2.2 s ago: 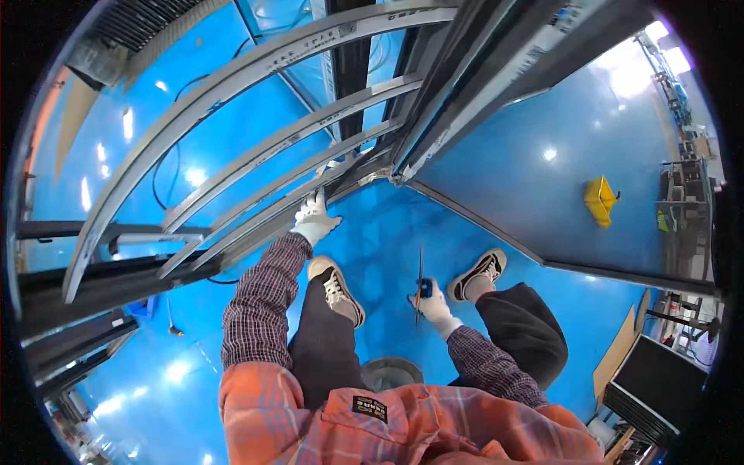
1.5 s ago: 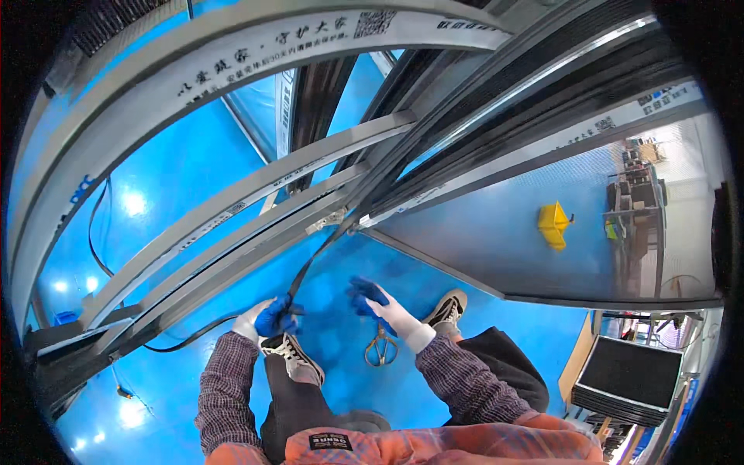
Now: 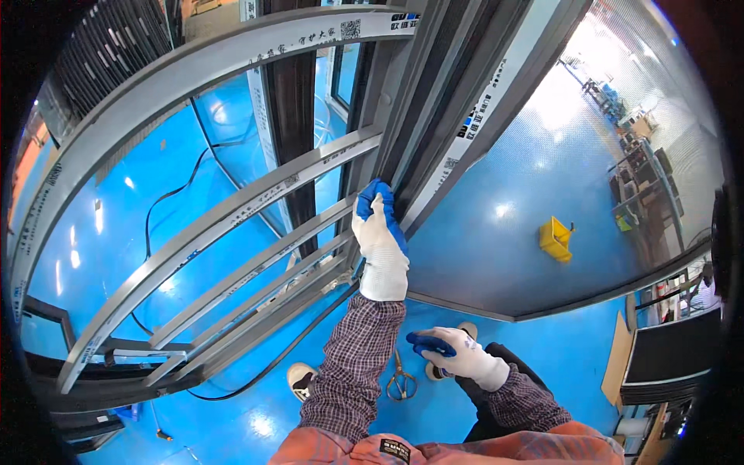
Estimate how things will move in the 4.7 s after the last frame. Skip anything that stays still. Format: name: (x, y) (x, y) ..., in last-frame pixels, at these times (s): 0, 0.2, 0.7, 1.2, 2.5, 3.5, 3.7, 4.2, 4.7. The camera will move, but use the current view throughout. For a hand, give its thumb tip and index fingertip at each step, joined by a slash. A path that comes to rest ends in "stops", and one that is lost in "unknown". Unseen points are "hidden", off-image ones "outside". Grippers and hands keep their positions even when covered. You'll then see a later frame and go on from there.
long black rubber sealing strip: (215, 398) (218, 393) (200, 405) (207, 398) (221, 389) (231, 381) (235, 377) (225, 391) (231, 388)
left hand: (387, 191)/(386, 182) (382, 195)/(379, 183) (413, 206)/(379, 165) (448, 197)/(402, 142) (378, 283)/(352, 268) (344, 297)/(338, 282) (345, 289)/(347, 279) (339, 273)/(342, 275) (347, 273)/(351, 271)
right hand: (427, 356)/(418, 337) (421, 354)/(413, 335) (467, 247)/(434, 208) (495, 133)/(451, 102) (479, 134)/(465, 112) (364, 278)/(361, 268) (364, 283)/(359, 271) (394, 389)/(406, 368) (394, 402)/(413, 387)

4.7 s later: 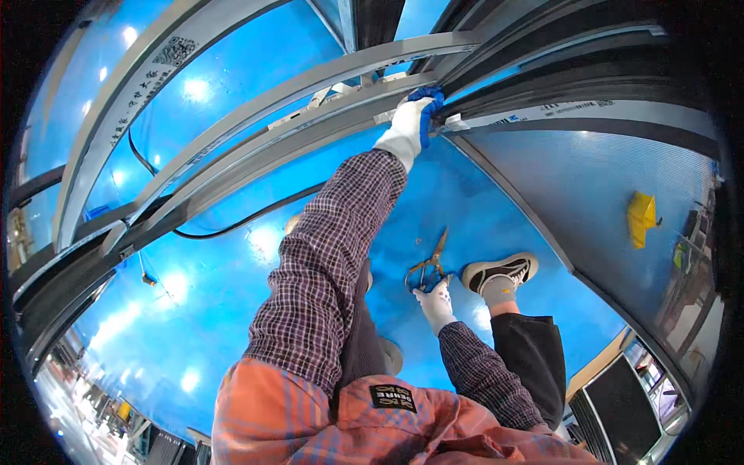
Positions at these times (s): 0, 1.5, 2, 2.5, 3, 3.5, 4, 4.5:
scissors with brass handles: (432, 262) (425, 215) (423, 165) (418, 158) (420, 155) stops
left hand: (433, 95)/(440, 95) (367, 134)/(367, 133) (372, 120)/(371, 122) (369, 124)/(368, 116) (360, 128)/(370, 110) (369, 127)/(370, 107) (362, 124)/(367, 107) (359, 121)/(365, 106)
right hand: (415, 291)/(442, 280) (414, 249)/(415, 214) (412, 189)/(433, 163) (403, 182)/(428, 154) (404, 180)/(430, 153) (407, 181)/(434, 156) stops

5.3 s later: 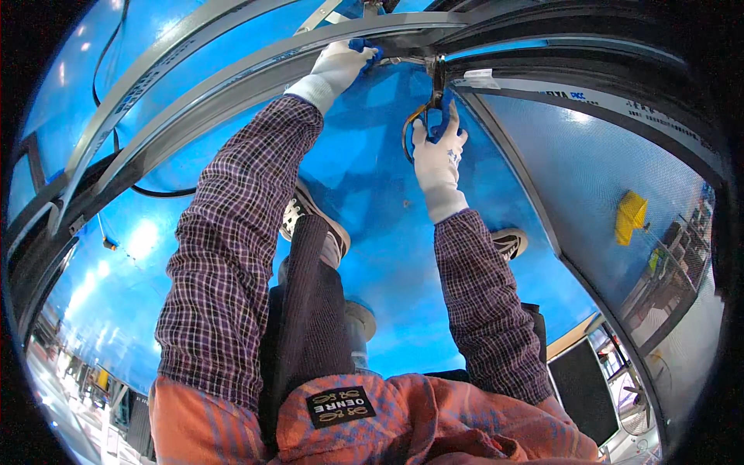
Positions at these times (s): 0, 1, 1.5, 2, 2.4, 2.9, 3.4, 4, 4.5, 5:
scissors with brass handles: (434, 105) (412, 124) (421, 137) (434, 138) (436, 138) (435, 137) (435, 138) (436, 138) (434, 137) (434, 132)
long black rubber sealing strip: (160, 194) (156, 213) (157, 211) stops
left hand: (370, 51)/(359, 54) (371, 75)/(367, 43) (382, 84)/(370, 64) (385, 87)/(371, 81) (389, 85)/(382, 94) (381, 87)/(386, 92) (375, 107)/(390, 93) (374, 117)/(387, 92) (364, 115)/(384, 94) (386, 93)/(372, 72)
right hand: (417, 129)/(451, 105) (416, 151)/(425, 115) (418, 159)/(427, 129) (431, 163)/(437, 130) (439, 160)/(440, 132) (438, 158)/(437, 134) (438, 155)/(437, 132) (437, 157)/(432, 136) (434, 157)/(430, 134) (430, 151)/(434, 129)

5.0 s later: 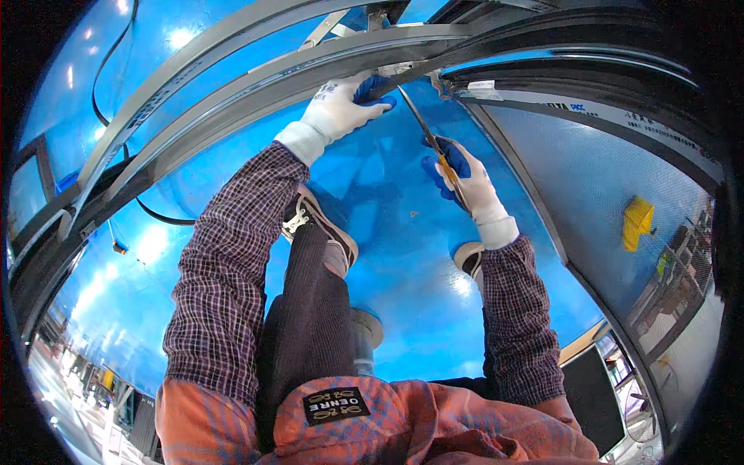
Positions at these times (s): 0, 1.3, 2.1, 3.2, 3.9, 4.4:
scissors with brass handles: (435, 146) (532, 164) (551, 177) (543, 174) stops
long black rubber sealing strip: (165, 219) (211, 158) (231, 144) (226, 149) stops
left hand: (384, 108)/(372, 86) (492, 101)/(488, 94) (521, 120)/(509, 106) (514, 130)/(503, 116) (512, 131)/(500, 117) (513, 131)/(499, 108)
right hand: (431, 166)/(436, 143) (528, 182)/(527, 157) (547, 194)/(550, 171) (532, 188)/(538, 172) stops

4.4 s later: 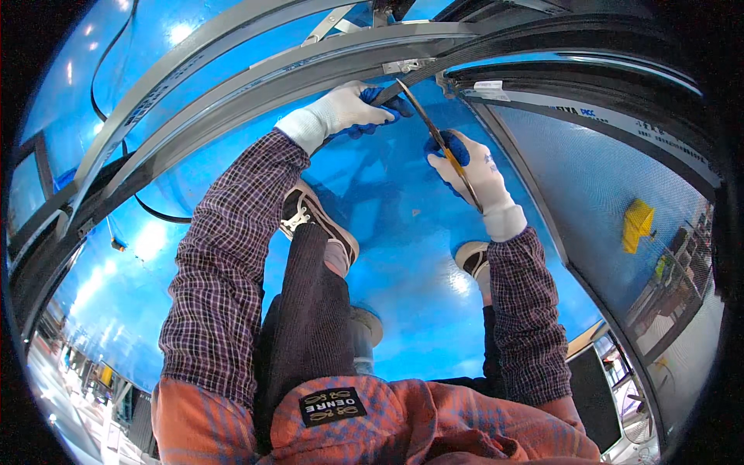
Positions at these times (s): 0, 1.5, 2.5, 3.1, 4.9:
scissors with brass handles: (439, 142) (442, 193) (424, 168) (436, 172) (432, 192)
long black rubber sealing strip: (165, 217) (140, 292) stops
left hand: (392, 117)/(380, 102) (330, 81)/(324, 82) (294, 63)/(304, 64) (320, 67)/(317, 62) (344, 103)/(324, 74)
right hand: (429, 161)/(437, 145) (448, 202)/(460, 195) (434, 180)/(443, 171) (447, 184)/(454, 176) (436, 207)/(448, 196)

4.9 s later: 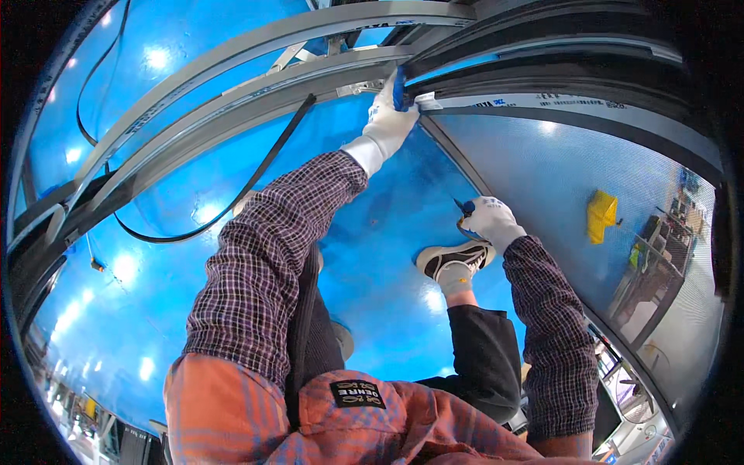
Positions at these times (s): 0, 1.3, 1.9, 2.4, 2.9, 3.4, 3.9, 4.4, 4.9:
scissors with brass handles: (465, 210) (468, 213) (466, 206) (465, 210) (466, 210) (467, 207) (466, 207) (413, 290) (305, 424)
long black rubber sealing strip: (157, 239) (157, 239) (157, 239) (157, 239) (154, 235) (137, 212) (90, 239) (69, 297) (130, 392)
left hand: (414, 108)/(401, 75) (434, 99)/(432, 89) (393, 97)/(395, 86) (445, 95)/(451, 67) (316, 137)/(297, 106) (303, 149)/(302, 110) (126, 79)/(114, 66) (124, 79)/(111, 67) (49, 290)/(40, 247)
right hand: (466, 224)/(477, 217) (472, 225)/(479, 219) (468, 219)/(476, 210) (468, 221)/(476, 213) (470, 222)/(475, 216) (475, 219)/(479, 215) (474, 220)/(479, 215) (454, 236)/(468, 229) (302, 439)/(305, 408)

